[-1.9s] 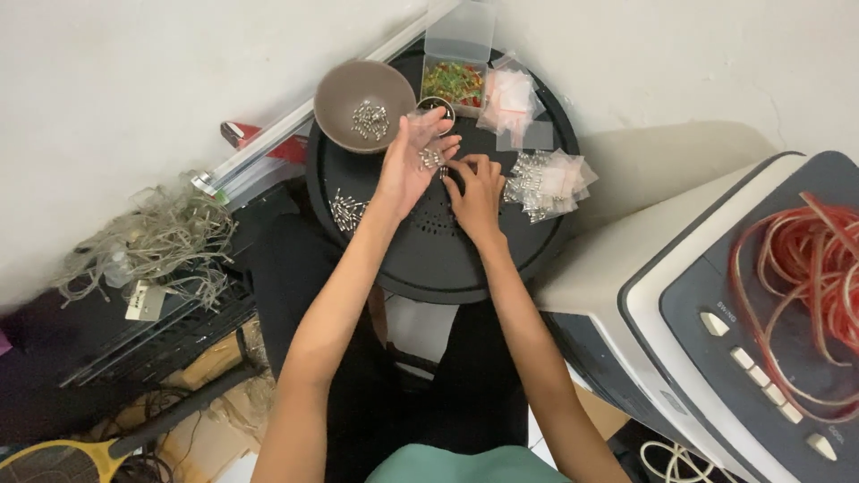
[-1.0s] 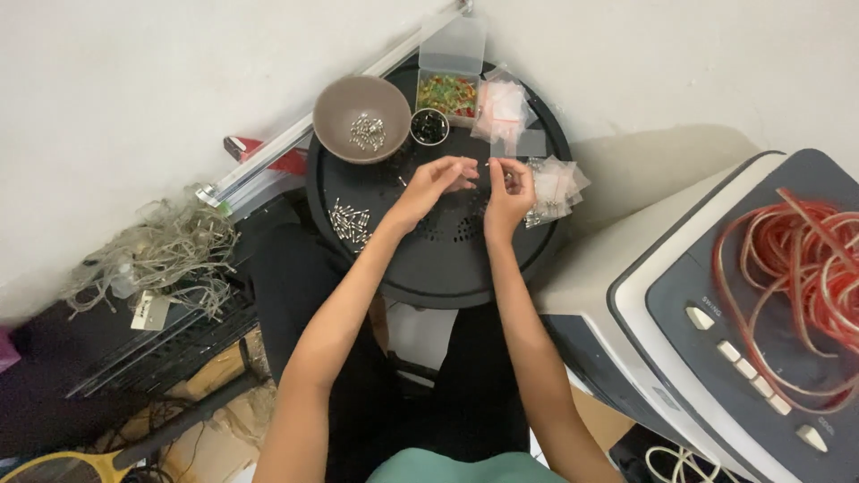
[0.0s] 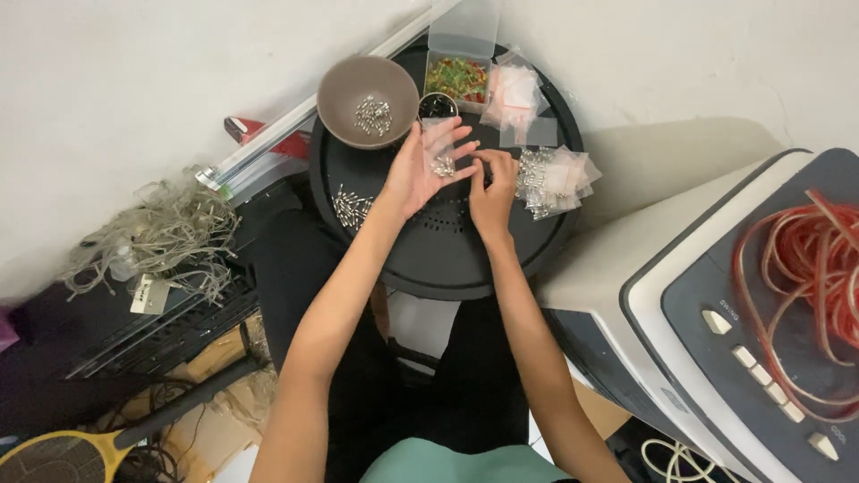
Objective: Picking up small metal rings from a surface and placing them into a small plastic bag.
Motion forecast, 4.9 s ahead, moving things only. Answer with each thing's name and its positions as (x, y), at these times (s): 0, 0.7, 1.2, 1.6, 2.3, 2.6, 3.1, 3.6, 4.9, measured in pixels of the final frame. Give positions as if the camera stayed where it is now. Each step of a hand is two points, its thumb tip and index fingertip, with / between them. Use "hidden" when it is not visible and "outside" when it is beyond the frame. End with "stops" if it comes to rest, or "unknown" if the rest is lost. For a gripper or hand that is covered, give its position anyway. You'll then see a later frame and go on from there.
small clear zip bag of metal rings: (440, 150) (442, 144) (442, 148) (436, 151) (429, 148) (435, 154) (459, 169) (427, 148) (458, 173)
small metal ring: hidden hidden hidden hidden (446, 170) (467, 162) (470, 149) hidden hidden
left hand: (418, 118)/(459, 118) (450, 168)/(460, 115) (432, 124)/(462, 111) (409, 116)/(459, 115) (403, 117)/(446, 116) (416, 120)/(453, 127) (458, 147)/(470, 159) (403, 114)/(442, 117) (460, 146)/(476, 160)
right hand: (480, 157)/(470, 156) (477, 157)/(470, 158) (476, 158)/(469, 158) (464, 162)/(461, 166) (448, 170)/(453, 167) (466, 162)/(474, 159) (478, 151)/(480, 148) (448, 165)/(451, 158) (497, 152)/(485, 146)

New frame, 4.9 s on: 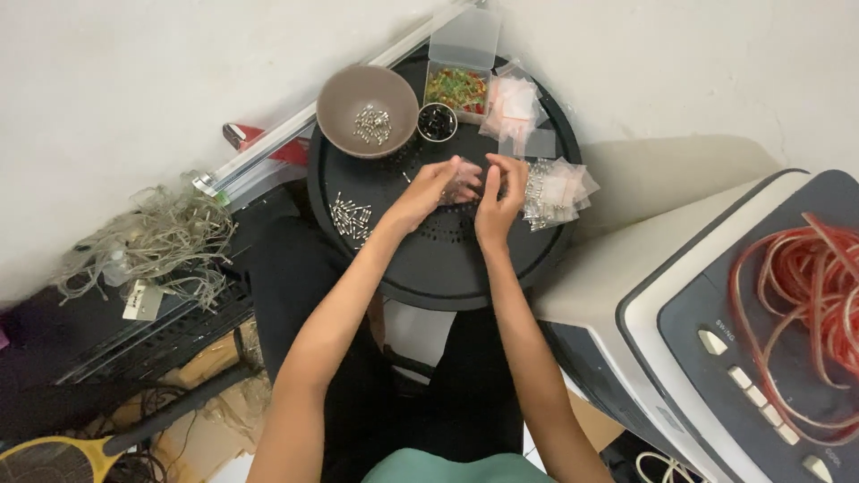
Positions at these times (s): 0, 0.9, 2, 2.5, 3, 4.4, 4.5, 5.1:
small clear zip bag of metal rings: (458, 182) (451, 155) (449, 158) (452, 157) (450, 160) (455, 172) stops
left hand: (460, 156)/(476, 170) (449, 159)/(456, 160) (443, 172)/(443, 169) (452, 172)/(451, 169) (452, 177)/(449, 171) (450, 167)/(456, 165) stops
right hand: (497, 164)/(486, 157) (451, 178)/(450, 179) (456, 176)/(457, 174) (457, 178)/(455, 178) (456, 177)/(456, 176) (460, 174)/(464, 170) (460, 176)/(461, 173) (468, 170)/(466, 167)

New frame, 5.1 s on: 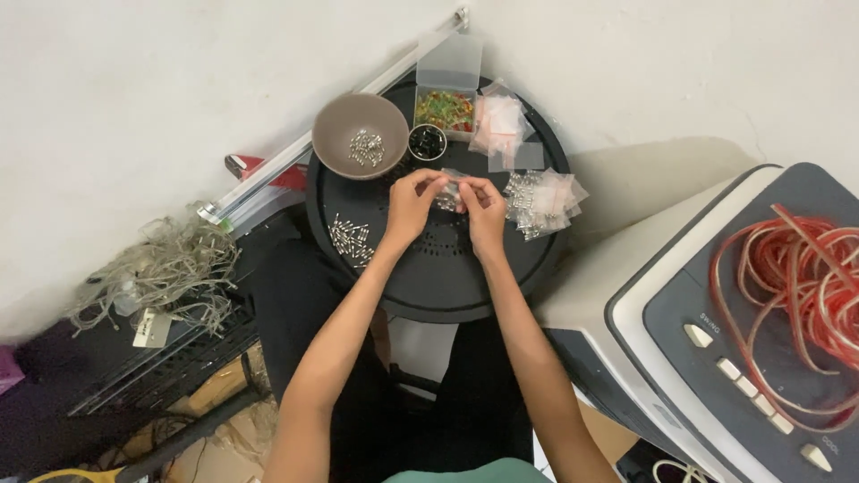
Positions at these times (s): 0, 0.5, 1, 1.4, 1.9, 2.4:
left hand: (444, 179)/(447, 179) (445, 177)/(447, 179) (446, 178)/(448, 183) (452, 182)/(451, 185) (449, 183)/(451, 185) (455, 194)/(456, 181)

